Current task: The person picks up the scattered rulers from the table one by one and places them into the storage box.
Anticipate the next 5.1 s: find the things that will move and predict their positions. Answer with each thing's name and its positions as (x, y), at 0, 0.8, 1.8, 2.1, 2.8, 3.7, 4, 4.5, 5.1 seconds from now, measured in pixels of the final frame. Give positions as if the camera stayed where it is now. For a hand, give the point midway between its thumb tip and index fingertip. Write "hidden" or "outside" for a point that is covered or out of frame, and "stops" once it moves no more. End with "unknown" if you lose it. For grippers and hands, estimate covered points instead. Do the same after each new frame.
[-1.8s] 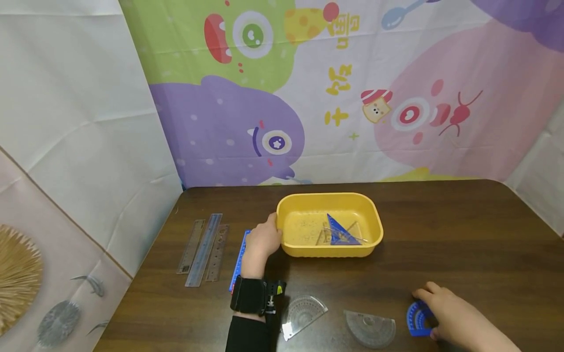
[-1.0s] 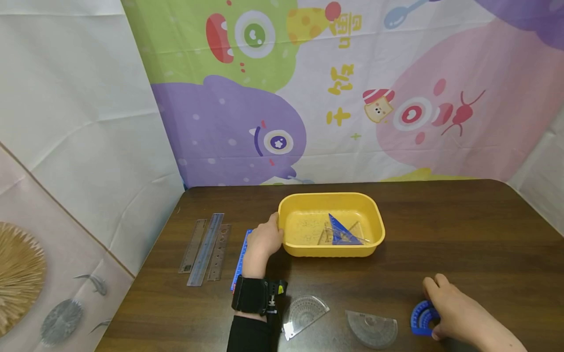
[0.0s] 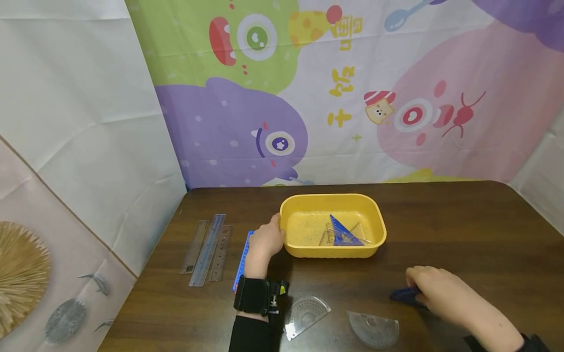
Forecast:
blue protractor: (405, 295) (381, 249) (346, 240) stops
right hand: (404, 289) (376, 240) (347, 239) (349, 241) (359, 254) (361, 323) stops

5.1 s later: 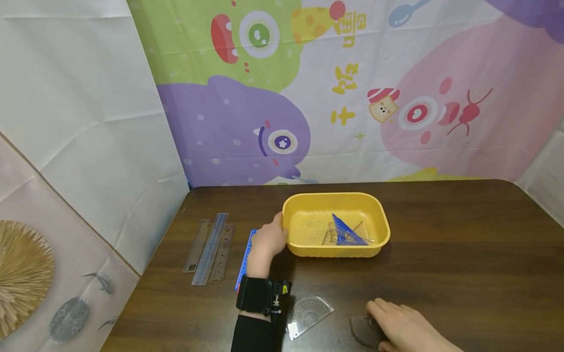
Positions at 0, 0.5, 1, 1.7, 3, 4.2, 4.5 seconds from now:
clear protractor: (367, 331) (365, 330) (363, 325) (355, 269) (347, 240) hidden hidden
right hand: (368, 324) (366, 322) (365, 317) (355, 266) (353, 237) (338, 250) (322, 275)

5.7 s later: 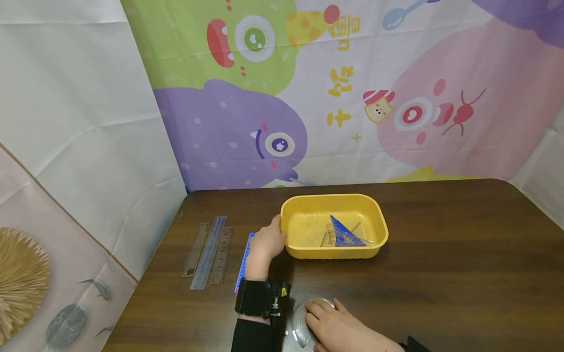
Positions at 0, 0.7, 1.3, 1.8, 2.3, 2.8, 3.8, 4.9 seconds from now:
clear protractor: (305, 323) (310, 334) (304, 329) (304, 319) (319, 290) (346, 246) (347, 241) (346, 237)
right hand: (305, 327) (310, 325) (309, 321) (308, 318) (328, 280) (347, 246) (355, 241) (356, 237)

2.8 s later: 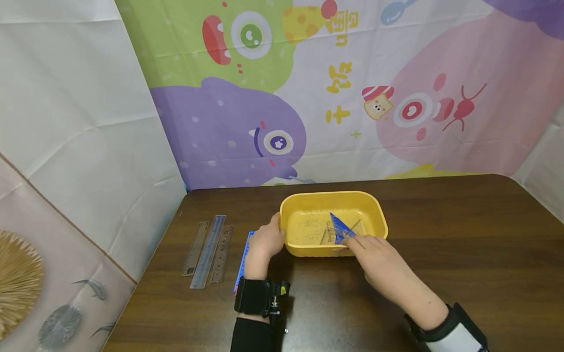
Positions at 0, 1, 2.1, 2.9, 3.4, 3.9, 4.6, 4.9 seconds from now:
left hand: (279, 217) (279, 218) (279, 217) (279, 217) (270, 218) (229, 217) (190, 251) (192, 251)
right hand: (347, 245) (355, 239) (356, 235) (373, 212) (369, 221) stops

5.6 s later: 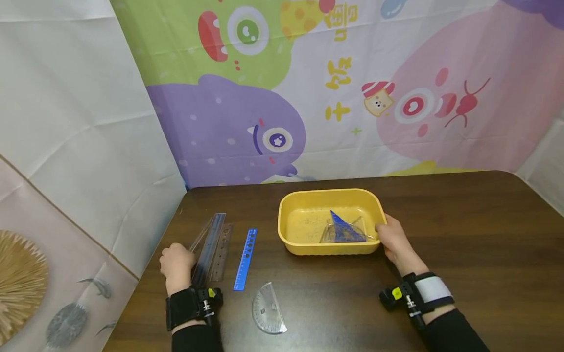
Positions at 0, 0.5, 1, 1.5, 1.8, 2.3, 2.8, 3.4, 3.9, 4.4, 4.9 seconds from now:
short clear ruler: (199, 238) (206, 202) (283, 201) (309, 229) (311, 229) (321, 228) stops
long clear bluish ruler: (209, 248) (209, 248) (209, 248) (209, 248) (209, 248) (209, 248) (209, 248) (215, 233) (213, 234) (213, 214) (268, 195)
left hand: (184, 249) (194, 217) (263, 206) (290, 219) (289, 220) (260, 211) (214, 232) (206, 246) (206, 251) (199, 230) (249, 209)

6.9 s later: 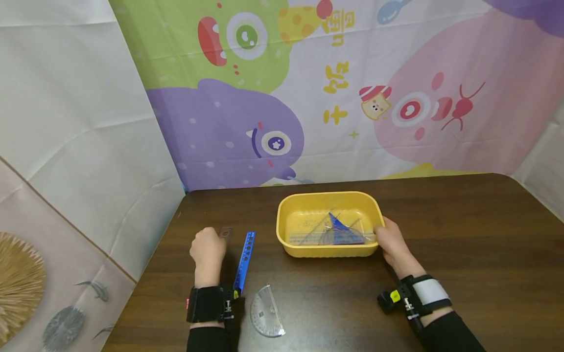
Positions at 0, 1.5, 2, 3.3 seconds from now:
clear brownish stencil ruler: (226, 235) (224, 242) (216, 228) (317, 237)
left hand: (220, 233) (220, 251) (212, 234) (300, 230)

